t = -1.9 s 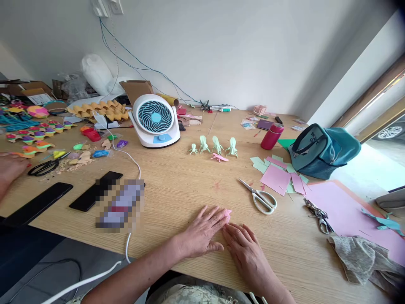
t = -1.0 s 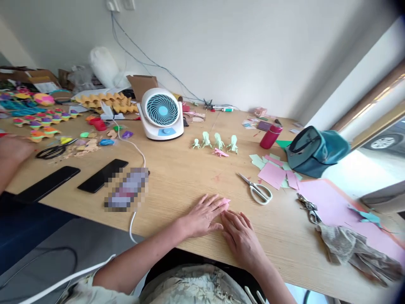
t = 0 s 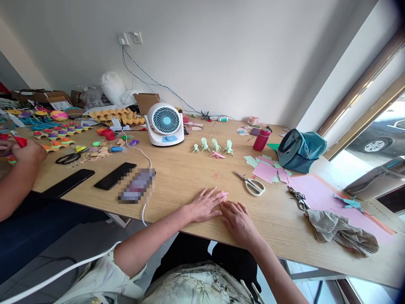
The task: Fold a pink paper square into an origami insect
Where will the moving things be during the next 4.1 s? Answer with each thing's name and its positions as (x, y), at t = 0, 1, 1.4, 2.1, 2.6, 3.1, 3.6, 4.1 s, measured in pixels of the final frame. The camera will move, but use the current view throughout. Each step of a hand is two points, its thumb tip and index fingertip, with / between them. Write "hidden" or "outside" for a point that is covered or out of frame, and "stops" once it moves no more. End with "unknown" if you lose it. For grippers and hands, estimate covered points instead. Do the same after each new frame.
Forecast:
small pink partly folded paper: (223, 195) (223, 195) (223, 197) (232, 177) (224, 179) (231, 177) (229, 186) (226, 189)
left hand: (223, 216)/(228, 197) (227, 219)/(226, 195) (220, 190)/(221, 192) (234, 167)/(230, 176) (224, 170)/(223, 176) (230, 175)/(227, 180) (232, 184)/(230, 188) (230, 185)/(230, 187)
right hand: (223, 217)/(218, 206) (224, 218)/(218, 204) (225, 218)/(218, 203) (243, 185)/(239, 185) (225, 181)/(222, 185) (227, 179)/(228, 184) (232, 180)/(231, 182) (232, 187)/(230, 188)

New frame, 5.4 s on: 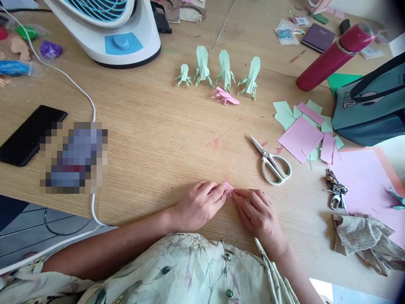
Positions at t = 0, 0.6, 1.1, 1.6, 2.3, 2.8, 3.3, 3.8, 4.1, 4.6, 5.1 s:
left hand: (221, 203)/(232, 192) (230, 192)/(232, 193) (229, 192)/(230, 193) (229, 192)/(229, 194) (230, 192)/(226, 194) (228, 192)/(225, 194) (228, 192)/(225, 195) (231, 192)/(227, 193) (229, 191)/(226, 194) stops
right hand: (239, 203)/(228, 196) (240, 197)/(233, 195) (237, 196)/(233, 195) (237, 195)/(236, 197) (236, 195)/(237, 199) (235, 195)/(238, 199) (238, 198)/(240, 201) (240, 209)/(231, 195) (241, 209)/(229, 196) (240, 210)/(227, 197) (238, 211)/(228, 195)

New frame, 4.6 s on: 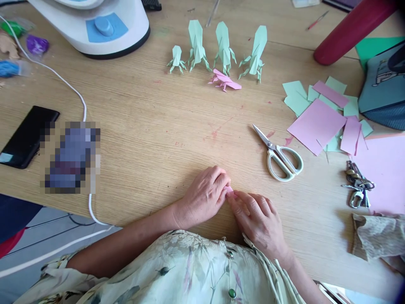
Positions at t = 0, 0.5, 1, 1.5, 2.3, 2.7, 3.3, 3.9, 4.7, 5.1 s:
small pink partly folded paper: (228, 191) (228, 190) (229, 192) (226, 199) (238, 176) (229, 169) (228, 174) stops
left hand: (227, 188)/(227, 189) (228, 188)/(228, 190) (228, 189)/(231, 187) (231, 196)/(225, 194) (251, 169)/(236, 169) (238, 167)/(231, 166) (236, 163)/(227, 168) (235, 165)/(226, 168) (232, 165)/(238, 169) (228, 167)/(234, 173)
right hand: (241, 210)/(227, 195) (239, 210)/(228, 194) (242, 212)/(234, 195) (246, 214)/(245, 196) (237, 172)/(237, 180) (226, 172)/(231, 179) (226, 175)/(230, 180) (227, 174)/(230, 182) (233, 174)/(231, 182) (233, 173)/(227, 183)

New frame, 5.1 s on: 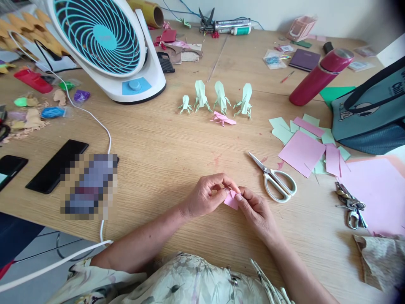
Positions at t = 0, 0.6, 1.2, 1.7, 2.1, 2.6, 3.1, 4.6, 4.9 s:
left hand: (231, 190)/(237, 194) (239, 196)/(238, 196) (238, 196)/(237, 197) (240, 197)/(237, 199) (238, 198)/(232, 199) (234, 196)/(237, 197) (236, 196)/(233, 198) (235, 193)/(229, 194) (239, 194)/(232, 195)

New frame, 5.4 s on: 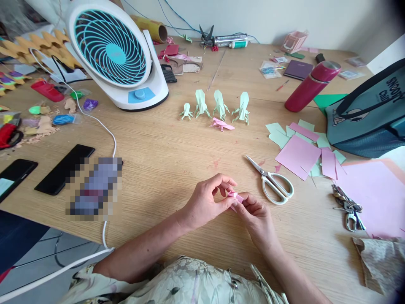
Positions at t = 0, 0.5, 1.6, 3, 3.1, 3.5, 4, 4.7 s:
left hand: (236, 197)/(235, 187) (239, 202)/(240, 194) (240, 196)/(235, 184) (236, 197)/(230, 201) (235, 195)/(232, 200) (238, 199)/(230, 200) (235, 196)/(226, 199) (241, 206)/(228, 204)

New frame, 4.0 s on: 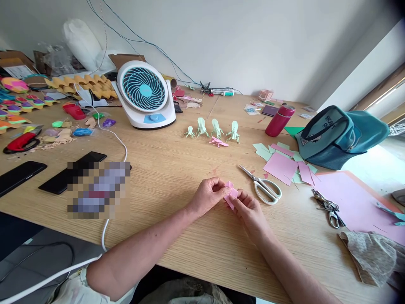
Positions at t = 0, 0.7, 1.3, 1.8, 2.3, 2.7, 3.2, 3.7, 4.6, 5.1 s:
small pink partly folded paper: (230, 194) (231, 195) (229, 191) (228, 174) (239, 167) (230, 199) (234, 196) (237, 192) (240, 193) (240, 193)
left hand: (233, 189)/(226, 193) (238, 195)/(228, 197) (235, 188)/(228, 194) (235, 174)/(223, 175) (246, 170)/(235, 167) (238, 203)/(226, 198) (242, 195)/(232, 196) (243, 191)/(234, 196) (243, 193)/(238, 198) (240, 189)/(239, 199)
right hand: (229, 196)/(230, 201) (230, 196)/(231, 204) (228, 195)/(228, 201) (223, 199)/(222, 206) (234, 195)/(233, 200) (240, 188)/(238, 188) (238, 190)/(240, 197) (239, 189)/(241, 195) stops

